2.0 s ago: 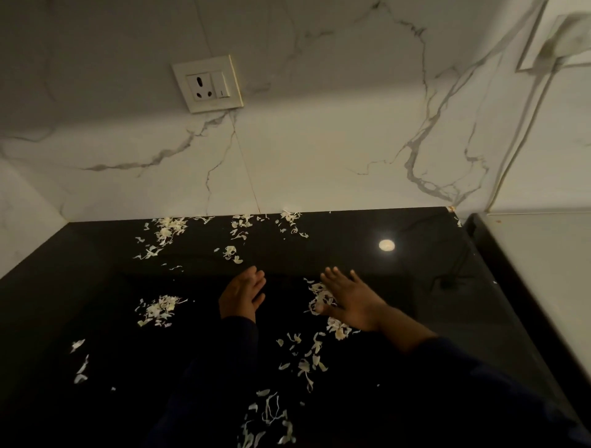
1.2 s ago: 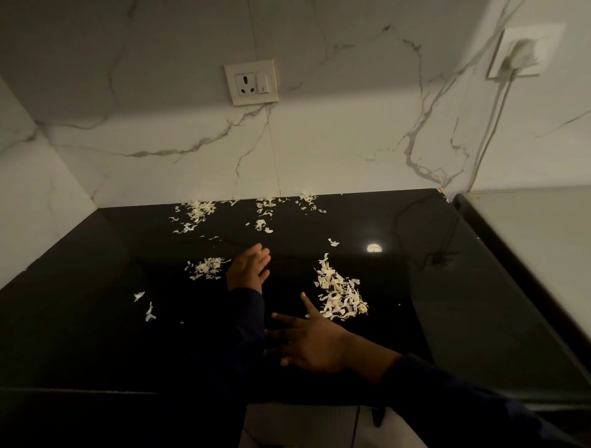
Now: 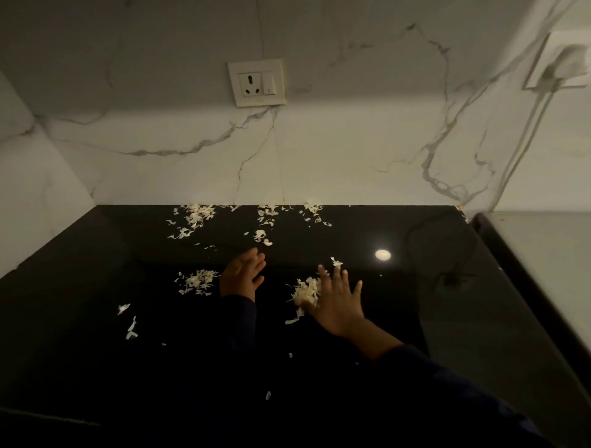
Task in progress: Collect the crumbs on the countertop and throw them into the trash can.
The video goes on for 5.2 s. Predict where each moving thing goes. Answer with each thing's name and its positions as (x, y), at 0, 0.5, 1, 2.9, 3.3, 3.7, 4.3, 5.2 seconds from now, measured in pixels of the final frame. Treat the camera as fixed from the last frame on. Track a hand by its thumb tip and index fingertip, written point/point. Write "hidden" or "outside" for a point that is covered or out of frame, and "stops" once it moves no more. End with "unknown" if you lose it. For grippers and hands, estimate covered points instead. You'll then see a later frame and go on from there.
bunch of white shredded crumbs: (307, 292) (303, 296) (282, 316) (238, 296) (227, 293) (193, 289) (204, 289) (203, 276)
left hand: (255, 254)/(255, 249) (253, 262)/(252, 257) (212, 286)/(215, 278) (218, 284)/(245, 272) (206, 282)/(233, 272) (168, 279)/(198, 265) (180, 276)/(210, 265) (178, 263)/(203, 255)
right hand: (298, 296)/(321, 263) (294, 296)/(299, 267) (272, 322)/(287, 285) (270, 283)/(288, 263) (232, 394)/(281, 322) (230, 331)/(258, 284) (262, 316)/(285, 272) (254, 280)/(283, 251)

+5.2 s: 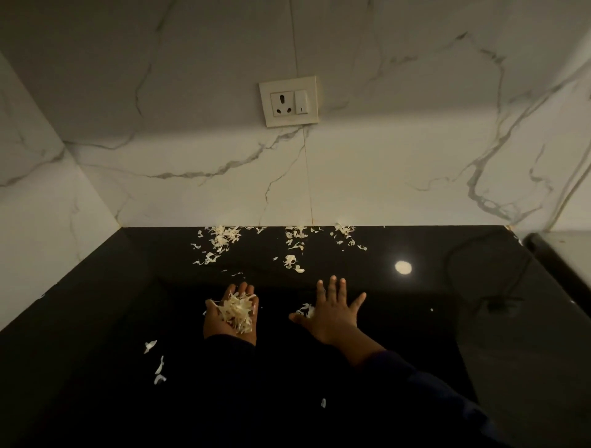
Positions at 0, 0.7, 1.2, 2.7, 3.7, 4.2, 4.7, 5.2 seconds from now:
bunch of white shredded crumbs: (236, 311) (234, 332) (236, 336) (125, 325) (143, 288) (149, 282) (154, 277) (180, 282)
pile of white flaky crumbs: hidden hidden hidden (308, 302) (320, 302) stops
left hand: (211, 298)/(236, 286) (206, 316)/(238, 301) (208, 325)/(241, 307) (95, 321)/(126, 303) (117, 281)/(143, 269) unknown
right hand: (291, 315)/(319, 279) (299, 352)/(326, 313) (297, 439)/(352, 360) (214, 330)/(256, 296) (148, 342)/(151, 305) (166, 248)/(188, 230) (233, 241)/(264, 232) (210, 286)/(239, 260)

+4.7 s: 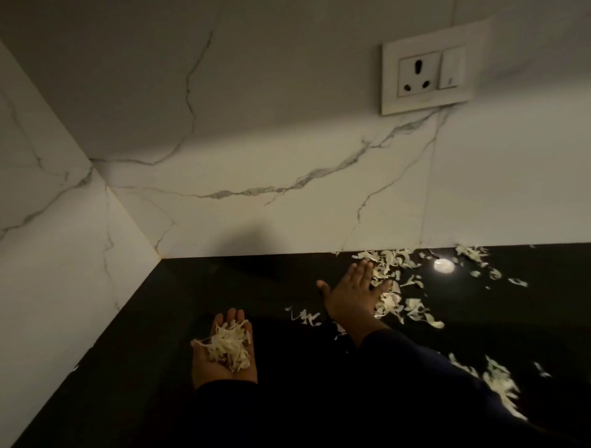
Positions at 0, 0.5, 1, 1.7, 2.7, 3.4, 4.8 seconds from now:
bunch of white shredded crumbs: (228, 345) (276, 361) (247, 341) (368, 396) (378, 307) (352, 291) (309, 296)
left hand: (201, 333)/(224, 313) (244, 351)/(271, 324) (220, 332)/(246, 311) (332, 385)/(358, 349) (355, 292)/(369, 278) (330, 277)/(346, 264) (289, 281)/(297, 275)
right hand: (320, 278)/(356, 261) (316, 361)/(347, 314) (269, 320)/(296, 286) outside (484, 244)/(485, 242) (410, 255)/(400, 244) (332, 268)/(319, 260)

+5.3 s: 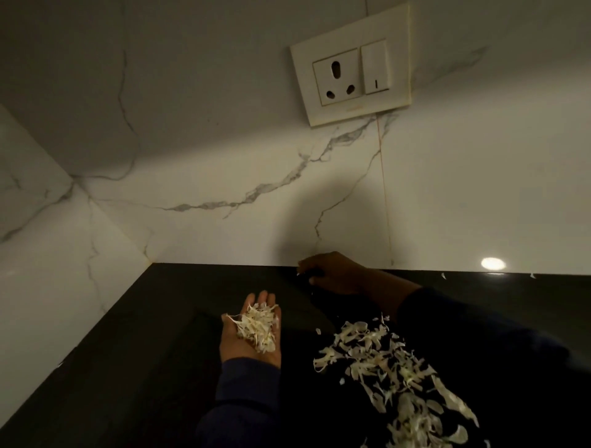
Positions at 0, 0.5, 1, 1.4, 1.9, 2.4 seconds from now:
bunch of white shredded crumbs: (257, 326) (258, 331) (282, 385) outside outside outside
pile of white flaky crumbs: (397, 383) (411, 415) (418, 447) outside outside outside
left hand: (230, 311)/(254, 296) (231, 322)/(255, 307) (251, 368)/(282, 345) (253, 427)/(293, 393) outside/(280, 423) outside/(255, 438)
right hand: (308, 279)/(296, 267) (329, 349)/(313, 346) (389, 326)/(376, 305) (432, 442)/(405, 393) outside/(441, 432) outside/(393, 446)

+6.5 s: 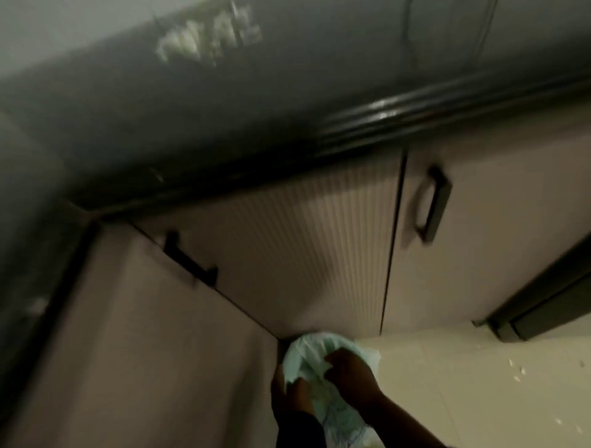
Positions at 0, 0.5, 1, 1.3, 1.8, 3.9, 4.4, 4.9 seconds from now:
pile of white flaky crumbs: (205, 37) (205, 37) (205, 37) (205, 37) (195, 40) (163, 26) (111, 49) (133, 68)
right hand: (316, 370)/(324, 362) outside outside (178, 59)/(254, 14) (186, 15)/outside (206, 5)/(262, 5) (155, 47)/(188, 25) (173, 28)/(188, 17)

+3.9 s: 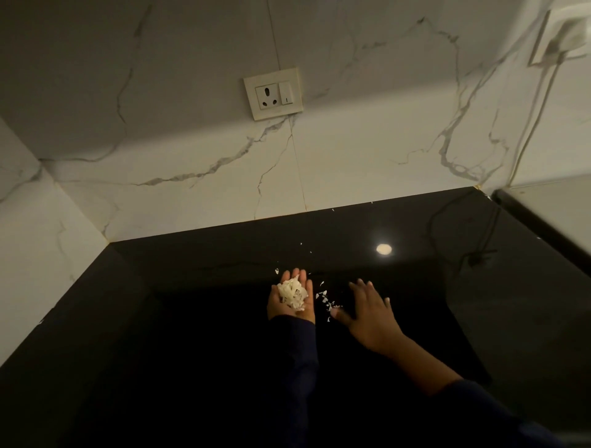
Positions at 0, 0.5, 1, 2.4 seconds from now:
pile of white flaky crumbs: (293, 294) (258, 302) (258, 294) outside
left hand: (280, 284)/(294, 272) (244, 291)/(257, 277) (245, 282)/(255, 272) outside/(287, 421)
right hand: (329, 305)/(352, 282) (285, 304)/(297, 270) (282, 260)/(285, 237) (311, 423)/(318, 351)

